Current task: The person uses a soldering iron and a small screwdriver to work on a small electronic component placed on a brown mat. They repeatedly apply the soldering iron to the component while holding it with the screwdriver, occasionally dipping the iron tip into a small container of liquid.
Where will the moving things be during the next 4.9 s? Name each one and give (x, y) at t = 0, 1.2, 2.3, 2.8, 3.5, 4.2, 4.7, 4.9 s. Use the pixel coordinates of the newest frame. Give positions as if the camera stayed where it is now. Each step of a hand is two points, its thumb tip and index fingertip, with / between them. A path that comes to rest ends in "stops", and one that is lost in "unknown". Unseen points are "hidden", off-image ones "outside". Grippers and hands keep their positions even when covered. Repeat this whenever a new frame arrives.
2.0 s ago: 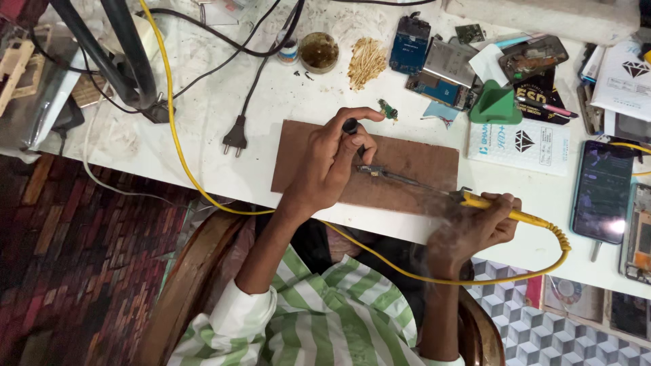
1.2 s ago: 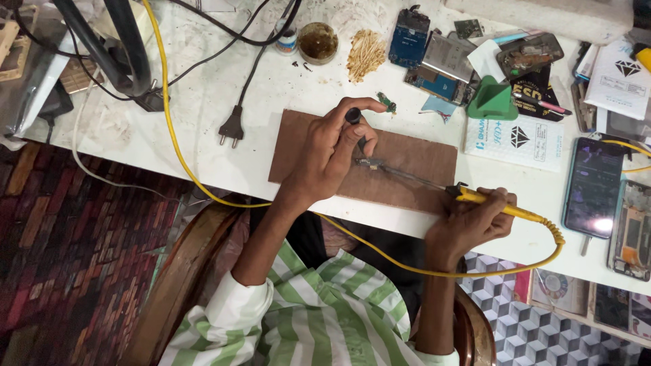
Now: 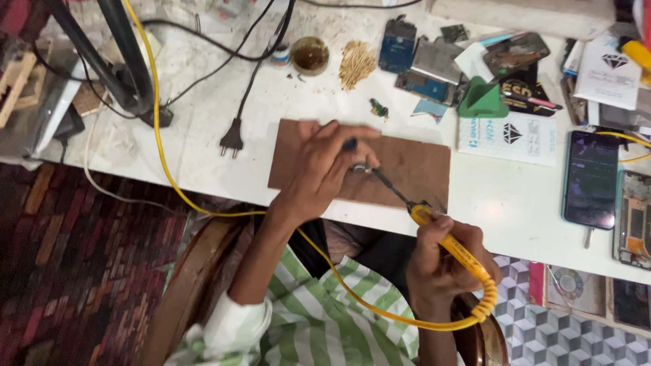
yellow soldering iron: (423, 216) (424, 192) (434, 188) (430, 188) (438, 186) (449, 187) (443, 185) (448, 191)
small black and green screwdriver: (353, 153) (321, 158) (326, 165) (326, 165) (279, 196) (353, 159) (346, 155) (348, 149)
left hand: (358, 149)/(376, 131) (310, 192)/(329, 170) (421, 344)/(408, 287) (374, 320)/(371, 294) (278, 194)/(291, 177) (338, 143)/(349, 140) (340, 137)/(350, 142) (340, 139)/(354, 141)
right hand: (448, 210)/(444, 232) (421, 183)/(427, 205) (433, 168)/(434, 195) (423, 173)/(450, 198) (432, 170)/(466, 184) (442, 172)/(447, 184) (436, 174)/(443, 198) (444, 183)/(452, 199)

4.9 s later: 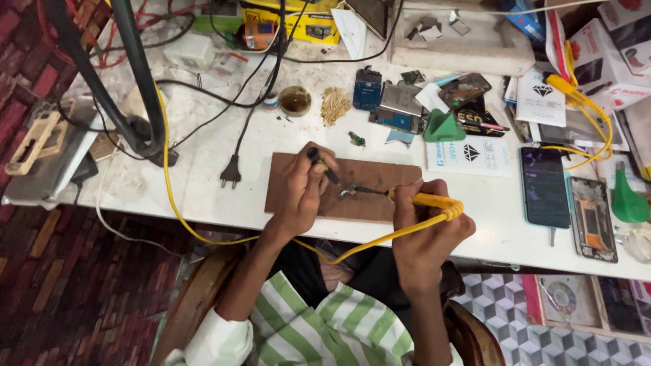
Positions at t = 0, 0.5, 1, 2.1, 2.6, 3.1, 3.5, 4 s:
yellow soldering iron: (409, 196) (403, 203) (403, 206) (348, 116) (338, 129) (344, 120) (343, 125) (450, 186)
small black and green screwdriver: (328, 170) (338, 179) (327, 175) (328, 166) (326, 167) (328, 162) (330, 168) (326, 172)
right hand: (405, 191)/(413, 202) (402, 188)/(406, 215) (399, 203)/(426, 205) (355, 128)/(354, 112) (343, 139)/(339, 123) (347, 133)/(343, 115) (348, 138)/(346, 119) (484, 189)/(458, 183)

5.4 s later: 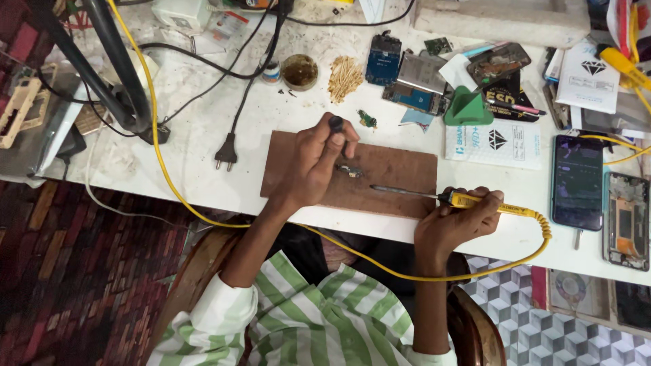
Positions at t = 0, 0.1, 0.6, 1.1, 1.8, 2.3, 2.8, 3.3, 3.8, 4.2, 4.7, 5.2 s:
yellow soldering iron: (461, 200) (457, 201) (453, 196) (446, 191) (445, 191) (445, 194) (417, 195) (405, 186) (444, 197) (475, 203) (456, 210) (464, 207)
small black and green screwdriver: (339, 144) (343, 148) (348, 151) stops
left hand: (343, 133)/(352, 139) (349, 135)/(356, 144) (353, 139)/(354, 149) (352, 139)/(354, 149) (353, 140)/(355, 150) (351, 142)/(356, 149) (350, 140)/(352, 154) (350, 141)/(357, 148) (350, 135)/(357, 143) (352, 137)/(357, 147) stops
right hand: (502, 197)/(475, 198) (500, 198)/(474, 199) (496, 195)/(466, 198) (489, 187)/(461, 192) (488, 188)/(459, 194) (484, 187)/(457, 194) (442, 181)/(429, 195) (405, 165)/(404, 178) (479, 196)/(465, 196) (520, 211)/(487, 207) (491, 203)/(471, 211) (499, 205)/(475, 212)

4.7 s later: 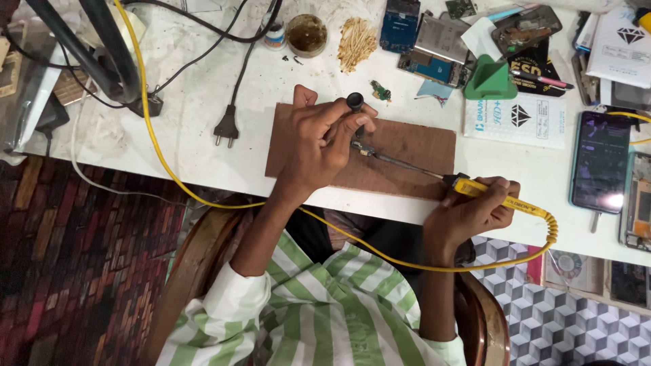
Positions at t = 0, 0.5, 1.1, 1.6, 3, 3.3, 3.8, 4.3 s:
yellow soldering iron: (467, 187) (476, 184) (473, 185) (478, 186) (464, 179) (463, 177) (458, 181) (444, 166)
left hand: (363, 113)/(369, 121) (361, 113)/(368, 117) (358, 111)/(366, 117) (358, 110)/(366, 112) (360, 108)/(369, 107) (360, 111)/(368, 113) (357, 114)/(365, 116) (359, 109)/(366, 109)
right hand: (507, 181)/(484, 188) (514, 183)/(487, 190) (511, 183)/(486, 191) (519, 188)/(493, 192) (501, 173)/(482, 182) (498, 171)/(477, 182) (496, 173)/(473, 187) (446, 146)/(448, 160)

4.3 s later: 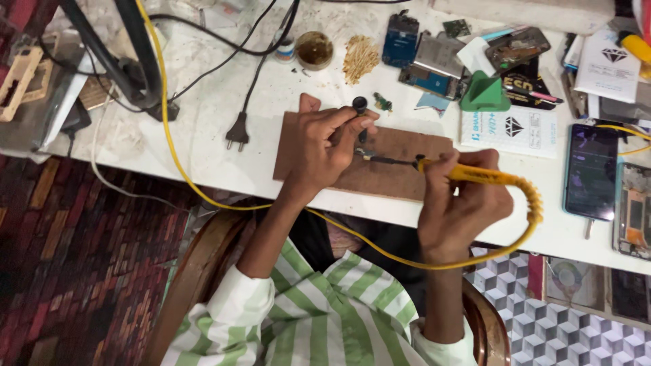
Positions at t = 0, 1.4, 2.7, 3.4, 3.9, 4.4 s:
yellow soldering iron: (446, 170) (435, 43) (384, 40) (516, 157) (499, 173) (477, 175)
small black and green screwdriver: (361, 126) (367, 116) (370, 114) (369, 119) (370, 120) (363, 118)
left hand: (367, 117)/(373, 118) (370, 106)/(377, 106) (374, 107)/(382, 105) (373, 111)/(380, 110) (371, 110)/(380, 110) (366, 107)/(375, 106)
right hand: (447, 150)/(449, 164) (452, 44)/(445, 40) (388, 53)/(383, 32) (560, 169)/(529, 160) (543, 178)/(516, 171) (519, 175)/(496, 176)

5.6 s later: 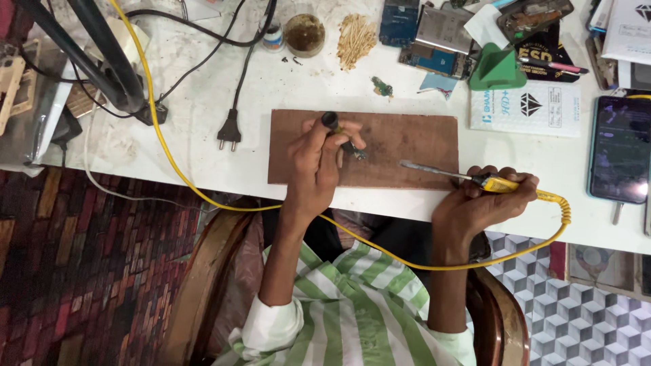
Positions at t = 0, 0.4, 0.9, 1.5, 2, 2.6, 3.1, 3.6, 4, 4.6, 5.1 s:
yellow soldering iron: (493, 184) (492, 184) (489, 184) (490, 183) (491, 181) (493, 181) (485, 175) (513, 161) (507, 147) (503, 143) (489, 143)
small black and green screwdriver: (343, 137) (329, 128) (332, 123) (336, 124) (336, 125) (332, 121) (345, 113) (356, 73) (367, 83) (368, 104) (376, 101)
brown rectangular mat: (363, 149) (363, 149) (363, 149) (363, 149) (363, 149) (363, 149) (364, 136) (372, 141) stops
small electronic component with metal connector: (359, 155) (357, 147) (359, 146) (359, 146) (359, 146) (364, 148) (369, 134) (375, 141) stops
left hand: (337, 129)/(353, 122) (318, 120)/(337, 111) (325, 111)/(342, 106) (327, 113)/(344, 106) (328, 114)/(343, 107) (322, 109)/(339, 105) (337, 101)/(356, 103) (345, 44)/(365, 55) (353, 52)/(372, 65) (367, 86)/(383, 91) (374, 89)/(389, 87)
right hand: (538, 180)/(510, 178) (539, 182)/(513, 179) (537, 181)/(510, 181) (536, 179)/(507, 179) (539, 179)/(510, 176) (538, 178)/(509, 175) (529, 173)/(503, 175) (558, 163)/(528, 162) (542, 149)/(515, 149) (562, 141)/(526, 141) (544, 138)/(511, 138)

